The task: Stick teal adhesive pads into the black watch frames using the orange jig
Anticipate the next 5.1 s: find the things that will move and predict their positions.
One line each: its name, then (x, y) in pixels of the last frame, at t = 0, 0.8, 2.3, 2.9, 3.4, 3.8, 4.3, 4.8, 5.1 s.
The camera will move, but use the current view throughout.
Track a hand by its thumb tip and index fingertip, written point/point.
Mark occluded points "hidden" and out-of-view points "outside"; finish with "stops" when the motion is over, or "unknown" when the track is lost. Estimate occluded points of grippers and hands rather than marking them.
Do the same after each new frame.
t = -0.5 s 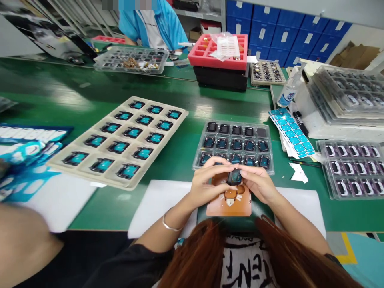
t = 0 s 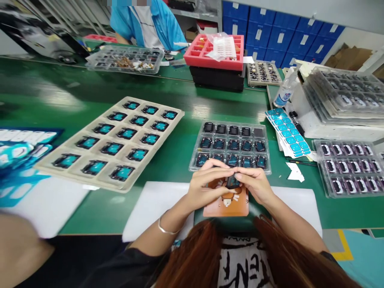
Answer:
left hand: (236, 192)/(237, 173) (235, 196)/(232, 162) (235, 196)/(239, 172) (235, 198)/(244, 171) (234, 188)/(227, 176) (236, 192)/(229, 185) (233, 188)/(234, 183) (236, 190)/(234, 170) (235, 190)/(234, 173)
right hand: (234, 177)/(229, 170) (235, 180)/(232, 171) (230, 193)/(235, 179) (233, 175)/(232, 169) unknown

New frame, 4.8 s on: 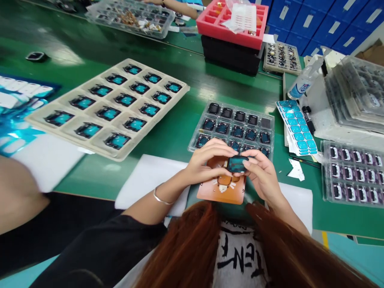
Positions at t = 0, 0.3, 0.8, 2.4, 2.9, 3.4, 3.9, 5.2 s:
black watch frame with teal pad: (238, 164) (237, 165) (237, 168) hidden hidden (239, 161) (230, 155) (237, 169)
left hand: (234, 178)/(235, 158) (233, 179)/(235, 160) (234, 180)/(233, 166) (238, 177)/(244, 169) (238, 174)/(241, 172) (235, 170)/(239, 161) (227, 167)/(234, 145) (231, 177)/(236, 165)

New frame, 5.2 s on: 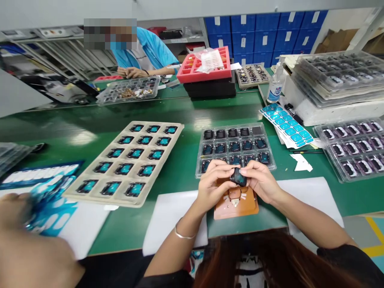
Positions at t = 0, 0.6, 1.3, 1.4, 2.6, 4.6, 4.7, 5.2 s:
black watch frame with teal pad: (239, 177) (242, 180) (239, 185) (238, 183) (233, 169) (239, 169) (233, 171) (228, 173)
left hand: (236, 185)/(236, 173) (239, 190)/(237, 181) (238, 196)/(240, 176) (236, 194)/(237, 172) (231, 178)/(235, 159) (240, 183)/(237, 158) (237, 184)/(233, 157) (238, 185)/(225, 156)
right hand: (240, 171)/(247, 174) (238, 174)/(250, 178) (241, 181)/(242, 176) (241, 181)/(242, 176) (237, 178)/(241, 178) (246, 176)/(246, 164) (242, 179)/(240, 166) (236, 180)/(230, 164)

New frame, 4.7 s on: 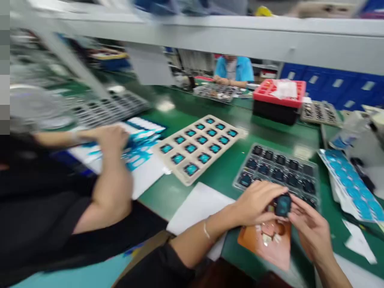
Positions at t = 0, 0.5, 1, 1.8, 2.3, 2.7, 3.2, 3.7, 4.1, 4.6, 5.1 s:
black watch frame with teal pad: (283, 205) (292, 205) (298, 210) (300, 216) (302, 210) (302, 209) (301, 211) (299, 197) (315, 176) (313, 169) (313, 169)
sheet of teal adhesive pads: (351, 184) (351, 184) (351, 184) (351, 184) (351, 184) (351, 184) (351, 184) (351, 184) (351, 184) (351, 184) (347, 173)
left hand: (288, 223)/(292, 191) (288, 225)/(290, 189) (288, 220)/(294, 202) (285, 220)/(296, 207) (288, 227)/(293, 195) (286, 222)/(293, 200) (288, 227)/(279, 212) (279, 201)/(268, 202) (254, 169)/(253, 165) (257, 171)/(254, 163) (256, 172)/(254, 165)
right hand: (288, 219)/(288, 201) (289, 218)/(284, 196) (294, 212)/(290, 203) (300, 212)/(294, 212) (300, 216)/(296, 206) (299, 213)/(295, 202) (300, 217)/(297, 206) (297, 202)/(296, 190) (318, 182)/(312, 173) (308, 179)/(305, 172) (349, 192)/(358, 191)

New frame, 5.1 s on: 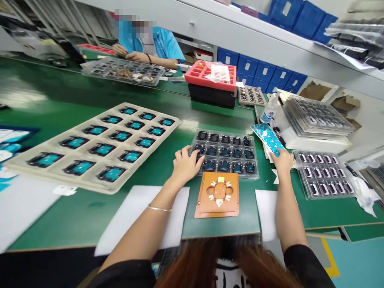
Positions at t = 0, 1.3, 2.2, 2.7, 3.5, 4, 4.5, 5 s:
sheet of teal adhesive pads: (269, 139) (220, 158) (192, 146) (215, 153) (191, 153) (182, 157) (188, 156) (187, 155)
teal adhesive pad: hidden hidden hidden hidden (222, 165) (227, 176) (221, 187) (219, 188)
left hand: (202, 157)/(199, 152) (221, 167)/(215, 146) (184, 143)/(212, 144) (219, 163)/(223, 159) (223, 169)/(221, 164) (209, 155)/(211, 165) (209, 164)/(209, 166) (214, 166)/(214, 167)
right hand: (272, 152)/(276, 149) (231, 170)/(227, 171) (236, 163)/(242, 147) (233, 169)/(231, 165) (233, 167)/(234, 162) (231, 173)/(231, 161) (222, 185)/(218, 179) (222, 186)/(220, 184)

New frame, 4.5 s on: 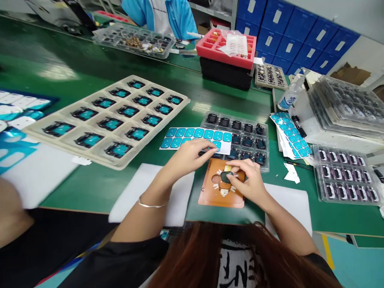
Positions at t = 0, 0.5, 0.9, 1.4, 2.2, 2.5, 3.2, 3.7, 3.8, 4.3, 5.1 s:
black watch frame: (248, 127) (248, 127) (248, 127) (248, 127) (248, 127) (253, 131) (240, 175) (243, 174) (244, 174) (237, 176) (242, 171)
teal adhesive pad: (227, 177) (225, 176) (224, 183) (225, 182) (225, 184) (227, 183) (231, 183) (233, 184) (233, 182) stops
left hand: (217, 150)/(216, 152) (221, 153)/(221, 154) (223, 160)/(227, 160) (228, 202)/(215, 193) (214, 214)/(223, 195) (213, 211)/(225, 196) (224, 208)/(233, 189) (226, 205)/(233, 189) (229, 200)/(233, 188) (233, 172)/(230, 169) (235, 185)/(234, 165)
right hand: (228, 174)/(225, 167) (228, 175)/(227, 172) (227, 177)/(224, 177) (250, 152)/(249, 154) (246, 133)/(245, 130) (249, 132)/(252, 132) (243, 187)/(247, 183) (240, 188)/(248, 177) (239, 189)/(251, 178) (249, 189)/(248, 183) (244, 179)/(244, 169)

